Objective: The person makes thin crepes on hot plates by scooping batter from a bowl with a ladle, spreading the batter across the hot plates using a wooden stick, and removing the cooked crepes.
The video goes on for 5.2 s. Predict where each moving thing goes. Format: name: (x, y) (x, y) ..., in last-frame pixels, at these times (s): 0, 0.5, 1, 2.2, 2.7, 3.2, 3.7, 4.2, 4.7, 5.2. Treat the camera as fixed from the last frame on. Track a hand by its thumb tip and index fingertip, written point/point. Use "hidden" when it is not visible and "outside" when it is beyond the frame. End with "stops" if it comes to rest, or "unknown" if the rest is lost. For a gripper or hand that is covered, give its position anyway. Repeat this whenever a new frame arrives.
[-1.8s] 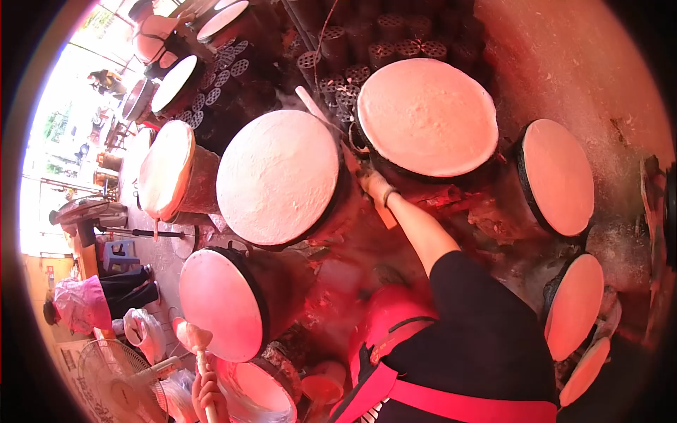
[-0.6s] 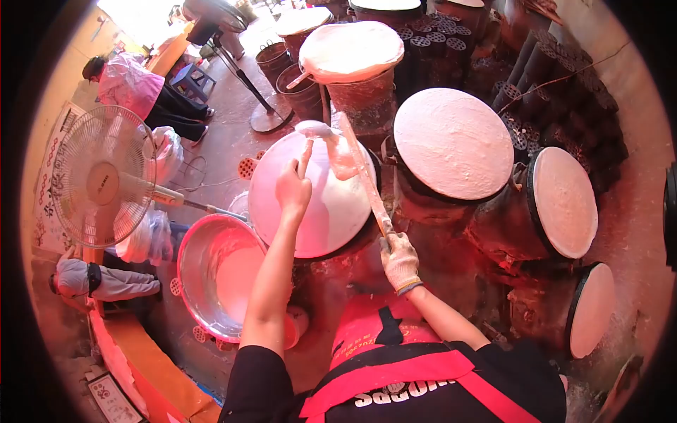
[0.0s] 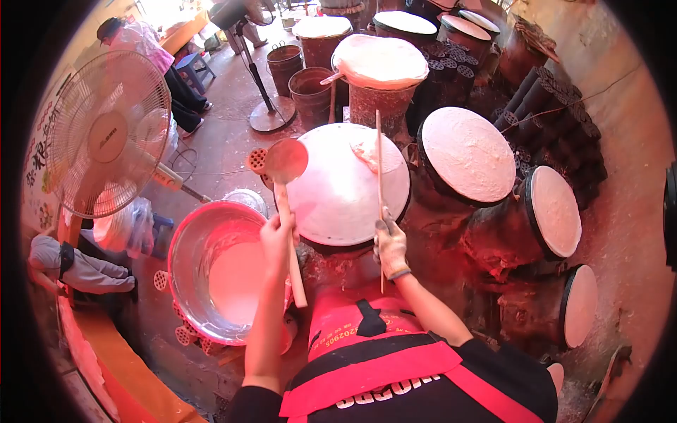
ladle with wooden handle: (282, 201) (273, 290) (289, 306) (349, 322) (348, 327) (305, 318) (274, 394) (274, 383) (302, 359) (343, 324)
long flat wooden stick: (380, 196) (379, 193) (389, 171) (355, 177) (375, 201) (365, 241) (283, 234) (355, 250) (388, 228) (400, 220)
left hand: (293, 215)/(294, 217) (289, 292)/(290, 292) (307, 300)/(305, 296) (364, 309)/(356, 306) (367, 318)/(357, 314) (325, 321)/(321, 312) (292, 393)/(283, 385) (294, 382)/(284, 374) (323, 356)/(316, 349) (363, 319)/(358, 315)
right hand: (378, 222)/(383, 210) (384, 214)/(384, 204) (404, 189)/(400, 182) (397, 175)/(383, 176) (432, 193)/(417, 195) (425, 267)/(415, 255) (286, 250)/(283, 251) (354, 258)/(351, 259) (397, 246)/(390, 243) (422, 234)/(413, 238)

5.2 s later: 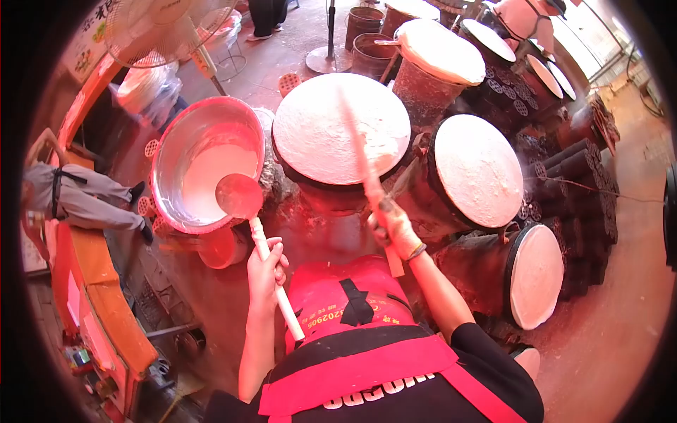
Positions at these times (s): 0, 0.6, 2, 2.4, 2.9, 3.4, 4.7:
ladle with wooden handle: (259, 239) (289, 228) (313, 170) (269, 185) (245, 236) (375, 211) (340, 120)
long flat wooden stick: (369, 178) (386, 176) (337, 172) (333, 184) (331, 186) (503, 187) (547, 37)
thin round cooked crepe: (536, 276) (536, 276) (536, 276) (536, 276) (536, 276) (536, 276) (500, 81)
left hand: (279, 245)/(278, 240) (295, 235)/(297, 234) (325, 177)/(322, 176) (274, 184)/(279, 189) (251, 241)/(249, 245) (369, 214)/(380, 217) (341, 127)/(348, 129)
right hand: (383, 201)/(374, 203) (395, 185)/(392, 174) (345, 220)/(346, 210) (343, 231)/(347, 217) (345, 250)/(357, 235) (502, 247)/(508, 242) (537, 37)/(532, 39)

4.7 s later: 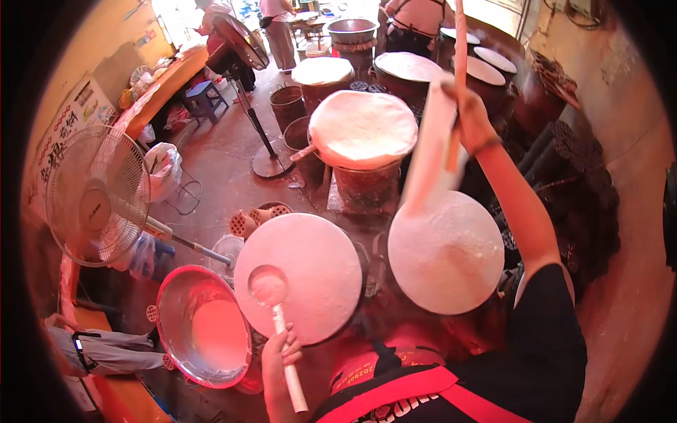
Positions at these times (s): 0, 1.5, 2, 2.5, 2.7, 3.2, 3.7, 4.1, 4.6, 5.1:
ladle with wooden handle: (279, 323) (202, 361) (206, 352) (200, 322) (192, 324) (213, 326) (162, 351) (111, 366) (218, 372) (462, 360)
long flat wooden stick: (460, 74) (200, 297) (180, 325) (223, 322) (219, 321) (214, 328) (206, 344) (145, 327) (305, 368) (507, 371)
thin round cooked crepe: (429, 146) (363, 124) stops
left hand: (282, 331)/(289, 325) (203, 358)/(205, 360) (206, 350)/(206, 346) (202, 325)/(201, 325) (191, 323)/(192, 322) (218, 327)/(216, 328) (164, 350)/(164, 347) (115, 363)/(116, 366) (223, 373)/(218, 378) (460, 362)/(459, 365)
right hand: (447, 85)/(443, 89) (208, 294)/(214, 290) (180, 315)/(184, 315) (236, 346)/(243, 337) (228, 336)/(233, 327) (226, 338)/(227, 330) (251, 352)/(225, 340) (204, 332)/(179, 333) (370, 389)/(347, 385) outside/(490, 414)

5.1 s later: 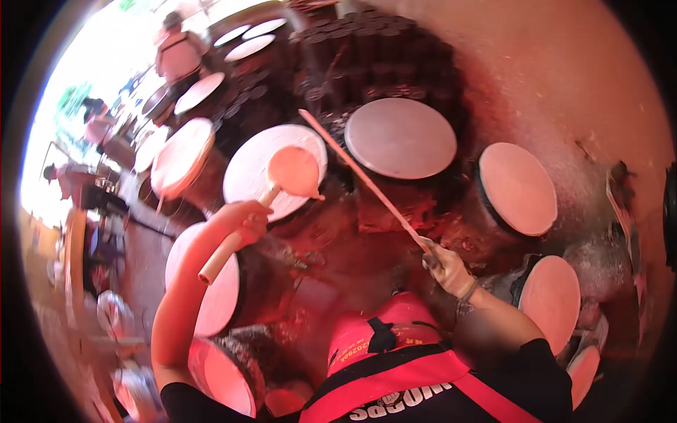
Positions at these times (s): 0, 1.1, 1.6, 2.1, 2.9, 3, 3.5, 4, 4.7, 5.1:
ladle with wooden handle: (262, 204) (411, 60) (340, 170) (317, 189) (356, 193) (363, 198) (369, 207) (374, 214) (354, 189) (293, 234)
long flat wooden stick: (373, 188) (433, 135) (425, 140) (431, 144) (424, 134) (427, 134) (428, 124) (431, 121) (429, 173) (366, 158)
left hand: (263, 207)/(269, 211) (416, 65)/(420, 70) (355, 180)/(353, 188) (333, 199)/(332, 201) (373, 197)/(371, 200) (378, 197)/(377, 200) (386, 209)/(382, 209) (392, 216)/(387, 217) (367, 200)/(368, 199) (307, 247)/(308, 243)
right hand: (427, 258)/(423, 240) (432, 148)/(431, 143) (420, 149)/(420, 148) (431, 159)/(431, 160) (444, 150)/(437, 146) (460, 150)/(451, 148) (465, 136)/(456, 139) (454, 128)/(451, 133) (459, 203)/(451, 199) (367, 172)/(361, 180)

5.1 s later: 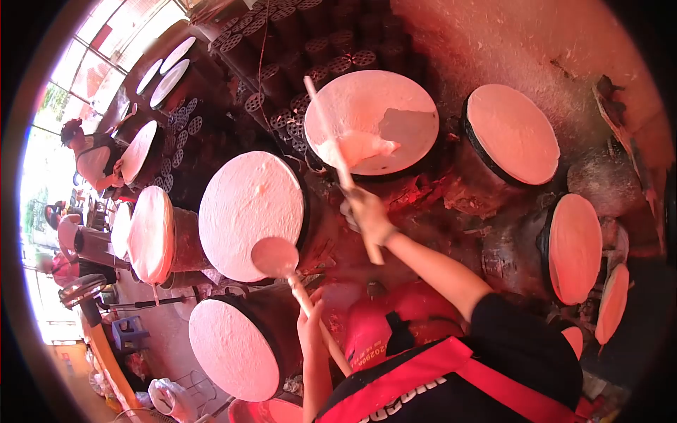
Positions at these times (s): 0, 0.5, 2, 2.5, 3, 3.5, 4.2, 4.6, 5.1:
ladle with wooden handle: (299, 293) (291, 323) (376, 249) (360, 239) (373, 207) (383, 159) (370, 253) (332, 301) (295, 322)
long flat wooden stick: (343, 171) (369, 182) (439, 145) (449, 137) (430, 151) (418, 161) (401, 183) (354, 158) (312, 178)
left hand: (321, 303)/(319, 293) (310, 328)/(310, 318) (397, 253)/(397, 252) (369, 240)/(369, 245) (383, 209)/(382, 216) (389, 156)/(388, 161) (381, 256)/(379, 258) (342, 301)/(344, 302) (302, 328)/(306, 324)
right hand: (351, 189)/(348, 200) (373, 202)/(370, 200) (441, 149)/(434, 145) (446, 158)/(442, 151) (451, 166)/(443, 161) (441, 177)/(433, 176) (438, 205)/(431, 194) (363, 169)/(360, 162) (324, 195)/(324, 187)

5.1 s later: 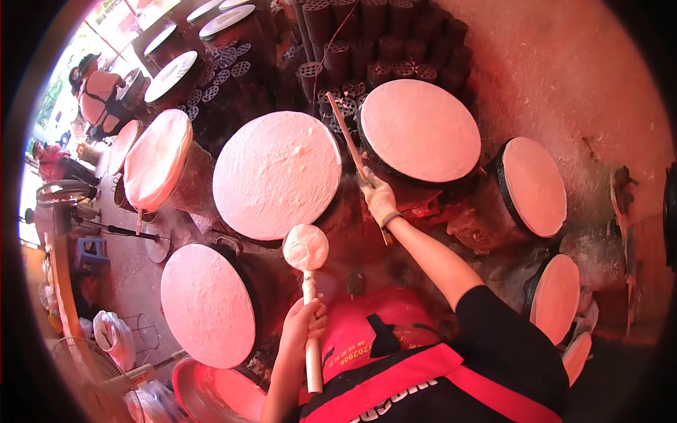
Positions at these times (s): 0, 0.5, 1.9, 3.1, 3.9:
ladle with wooden handle: (310, 292) (315, 279) (338, 271) (565, 262) (582, 321)
long flat wooden stick: (357, 159) (408, 260) (414, 251) (604, 308) (558, 410)
thin round cooked crepe: (555, 304) (555, 304) (555, 304) (583, 302) (574, 367)
left hand: (316, 300)/(320, 296) (319, 287)/(324, 284) (344, 279)/(347, 276) (565, 268)/(561, 272) (582, 319)/(581, 326)
right hand: (364, 178)/(364, 172) (423, 291)/(425, 279) (432, 290)/(436, 278) (594, 329)/(591, 331) (558, 393)/(557, 392)

